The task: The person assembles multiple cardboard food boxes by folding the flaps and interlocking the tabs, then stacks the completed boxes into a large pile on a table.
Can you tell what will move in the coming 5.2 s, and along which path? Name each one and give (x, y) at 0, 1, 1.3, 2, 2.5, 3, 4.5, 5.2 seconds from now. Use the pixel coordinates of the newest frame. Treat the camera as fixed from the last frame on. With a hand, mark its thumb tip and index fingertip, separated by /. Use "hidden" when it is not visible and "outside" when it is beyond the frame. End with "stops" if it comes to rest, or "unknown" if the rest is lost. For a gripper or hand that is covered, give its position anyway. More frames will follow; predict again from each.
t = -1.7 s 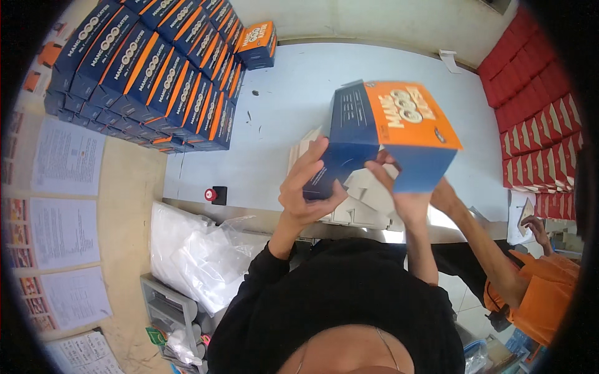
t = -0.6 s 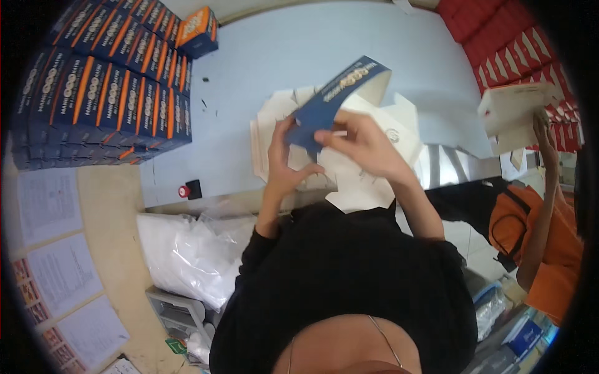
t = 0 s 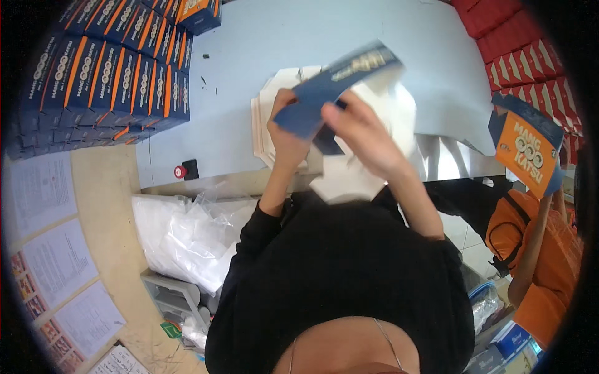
orange and blue cardboard food box: (344, 108) (155, 16) (271, 80) (340, 110) (311, 113) (311, 122) outside (182, 4)
orange and blue cardboard food box: hidden (309, 89) (309, 89) (309, 89) (309, 89) (309, 89) (309, 89) (317, 108)
left hand: (326, 120)/(302, 91) (337, 153)/(330, 116) (335, 156)/(330, 135) (266, 107)/(276, 99) (284, 132)/(281, 115) (306, 151)/(290, 121) (209, 13)/(189, 14) (341, 141)/(343, 139)
right hand: (322, 110)/(309, 91) (335, 122)/(323, 103) (373, 123)/(377, 121) (367, 107)/(374, 123) (352, 123)/(348, 105) (347, 151)/(349, 110) (384, 174)/(372, 145) (388, 153)/(390, 148)

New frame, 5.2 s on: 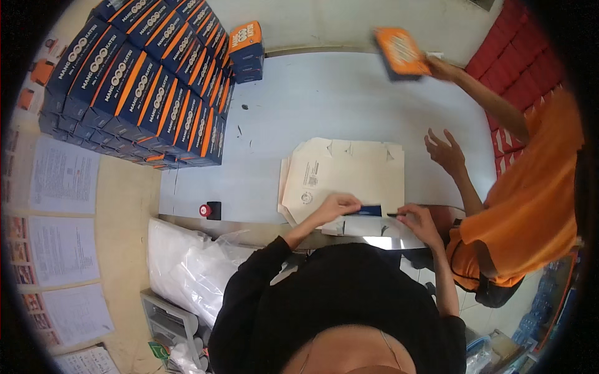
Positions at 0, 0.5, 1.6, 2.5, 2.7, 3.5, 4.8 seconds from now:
orange and blue cardboard food box: (344, 182) (326, 198) (374, 226) (363, 200) (352, 185) (351, 195) (351, 194)
left hand: (357, 209)/(359, 206) (346, 192)/(341, 182) (342, 228)/(306, 200) (332, 207)/(312, 186) (335, 206)/(311, 188) (333, 217)/(327, 200) (309, 195)/(308, 182)
right hand: (397, 222)/(398, 217) (356, 203)/(359, 191) (333, 215)/(336, 204) (356, 189)/(363, 185) (345, 196)/(354, 178) (366, 191)/(370, 191) (370, 194)/(369, 179)

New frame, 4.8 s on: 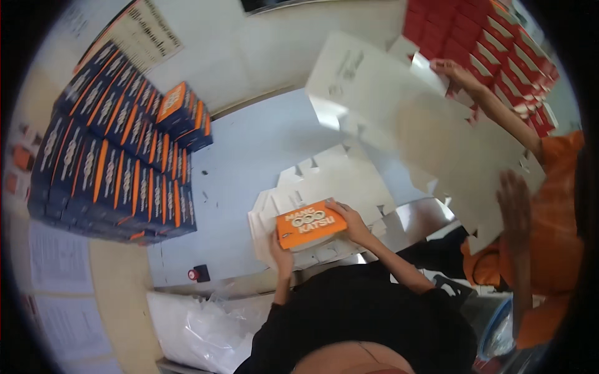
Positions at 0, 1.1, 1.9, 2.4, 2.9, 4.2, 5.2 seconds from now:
orange and blue cardboard food box: (311, 224) (311, 228) (168, 96) (172, 92) (169, 102) stops
orange and blue cardboard food box: hidden (368, 179) (368, 179) (372, 178) (367, 171) (355, 168) (336, 209)
left hand: (282, 237)/(277, 225) (303, 254)/(295, 235) (172, 103)/(155, 98) (181, 99)/(174, 94) (304, 159)/(304, 128) (324, 222)/(317, 202) (316, 227)/(283, 201)
right hand: (335, 218)/(329, 205) (338, 240)/(327, 220) (361, 214)/(361, 195) (400, 228)/(395, 216) (407, 209)/(406, 204) (345, 210)/(352, 179) (325, 248)/(313, 223)

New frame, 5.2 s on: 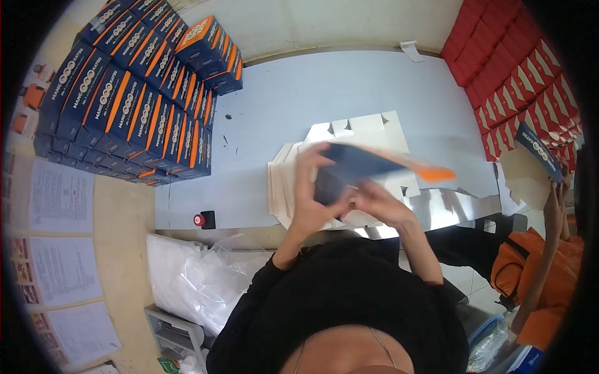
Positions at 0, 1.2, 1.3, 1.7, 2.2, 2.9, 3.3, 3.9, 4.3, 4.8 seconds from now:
orange and blue cardboard food box: (365, 173) (380, 133) (368, 154) (360, 149) (329, 161) (341, 183) (330, 183) (329, 196) (329, 199) (330, 201)
left hand: (343, 187)/(315, 153) (338, 181)/(322, 158) (345, 177)/(329, 145) (353, 181)/(339, 145) (336, 186)/(308, 168) (337, 209)/(327, 191) (326, 206)/(305, 176) (294, 201)/(291, 192) (306, 204)/(297, 186) (313, 225)/(310, 201)
right hand: (349, 212)/(339, 183) (342, 201)/(334, 179) (339, 198)/(335, 171) (365, 169)/(363, 155) (340, 181)/(345, 153) (362, 182)/(367, 177) (363, 180)/(355, 190) (362, 186)/(357, 169) (359, 203)/(357, 176) (351, 221)/(348, 193)

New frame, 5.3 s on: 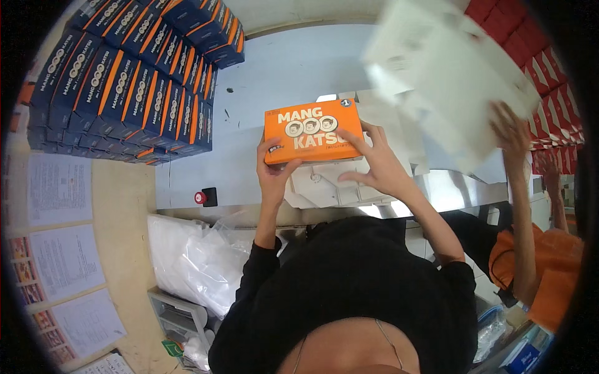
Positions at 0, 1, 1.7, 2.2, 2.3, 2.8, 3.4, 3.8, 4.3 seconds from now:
orange and blue cardboard food box: (314, 131) (310, 125) (325, 108) outside outside outside stops
orange and blue cardboard food box: (374, 145) (374, 145) (374, 145) (374, 145) (374, 145) (368, 130) (378, 139) (391, 136) (414, 102)
left hand: (301, 161)/(282, 139) (278, 137)/(271, 119) (310, 134)/(293, 115) outside outside (297, 51)/(279, 36) (378, 199)/(385, 188) (380, 164)/(379, 168) (363, 139)/(340, 125)
right hand: (345, 166)/(342, 130) (353, 164)/(339, 128) (349, 145)/(336, 114) (365, 169)/(366, 143) (374, 179)/(378, 155) (419, 189)/(416, 168) (409, 196)/(409, 190) (405, 169)/(410, 168) (372, 158)/(383, 149)

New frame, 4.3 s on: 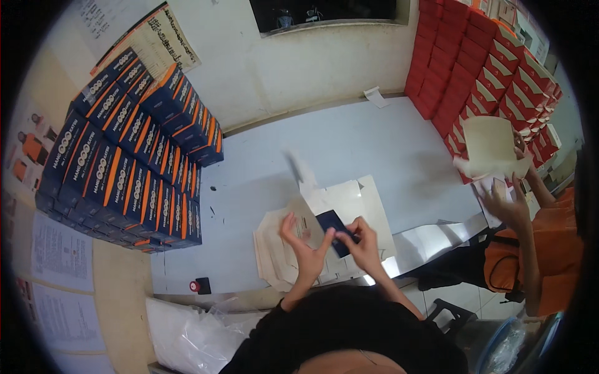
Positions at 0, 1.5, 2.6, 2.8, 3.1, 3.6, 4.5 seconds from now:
orange and blue cardboard food box: (323, 210) (322, 230) (306, 235) (292, 219) (276, 230) (277, 258) (290, 238)
left hand: (322, 227)/(301, 220) (305, 247)/(277, 227) (316, 244)/(281, 229) (318, 256)/(285, 227) (300, 251)/(281, 239) (316, 269)/(283, 245) (297, 261)/(284, 244)
right hand: (335, 240)/(343, 230) (324, 269)/(317, 246) (304, 261)/(301, 240) (318, 240)/(319, 229) (316, 235)/(320, 231) (311, 253)/(301, 239) (329, 224)/(333, 218)

